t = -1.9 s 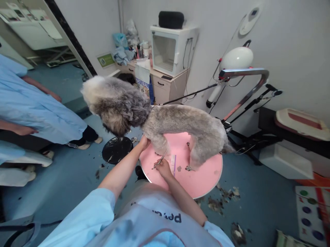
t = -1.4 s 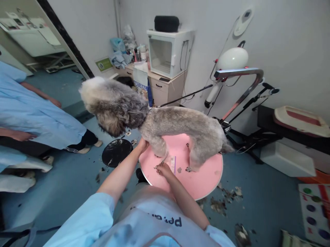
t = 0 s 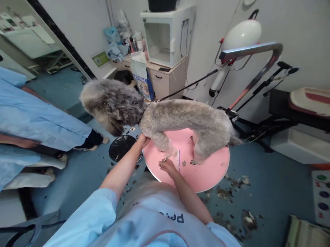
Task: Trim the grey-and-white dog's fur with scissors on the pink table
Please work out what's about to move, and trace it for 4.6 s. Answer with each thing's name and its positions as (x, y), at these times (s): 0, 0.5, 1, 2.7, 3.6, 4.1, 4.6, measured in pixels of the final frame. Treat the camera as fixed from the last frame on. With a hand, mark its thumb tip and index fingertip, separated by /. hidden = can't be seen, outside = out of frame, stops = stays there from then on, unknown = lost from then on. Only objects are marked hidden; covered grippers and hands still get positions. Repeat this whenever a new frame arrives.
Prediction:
metal grooming scissors: (165, 160) (159, 156) (153, 153) hidden (161, 159) (160, 157) (162, 156)

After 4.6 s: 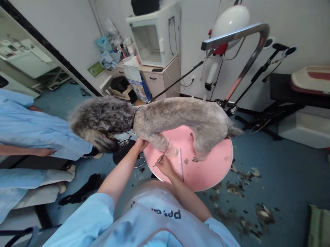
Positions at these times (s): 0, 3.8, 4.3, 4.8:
metal grooming scissors: (162, 156) (174, 169) (178, 153) (171, 160)
purple grooming comb: (181, 165) (181, 165) (180, 146) (172, 148)
right hand: (157, 163)/(159, 158) (178, 172)/(180, 171) (186, 161)/(184, 158) (177, 161)/(174, 158)

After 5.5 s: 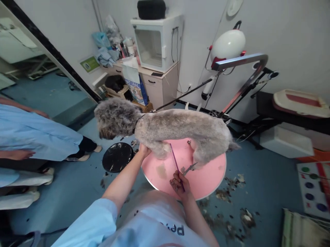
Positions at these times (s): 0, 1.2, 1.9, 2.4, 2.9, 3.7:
metal grooming scissors: (185, 173) (168, 161) (168, 161) (167, 159) (165, 159) (168, 159)
purple grooming comb: (177, 167) (193, 156) stops
right hand: (179, 173)/(177, 173) (167, 170)/(166, 163) (167, 168)/(166, 163) (167, 169)/(165, 163) (166, 170)/(164, 165) (169, 170)/(166, 164)

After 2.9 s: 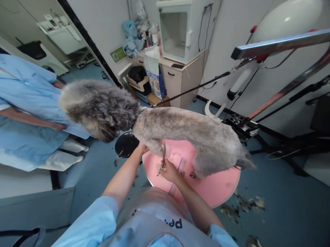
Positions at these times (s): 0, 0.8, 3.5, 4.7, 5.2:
metal grooming scissors: (163, 159) (165, 160) (170, 166) (154, 163) (156, 164)
right hand: (162, 170)/(161, 165) (163, 172)/(161, 164) (166, 175)/(167, 170) (148, 162)/(151, 162) (150, 164)/(153, 164)

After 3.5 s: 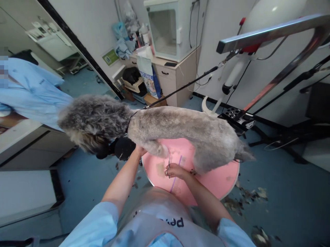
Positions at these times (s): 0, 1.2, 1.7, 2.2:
metal grooming scissors: (169, 165) (153, 163) (155, 164) (160, 167)
right hand: (166, 174)/(166, 169) (146, 163)/(149, 162) (149, 165)/(152, 164) (154, 171)/(156, 169)

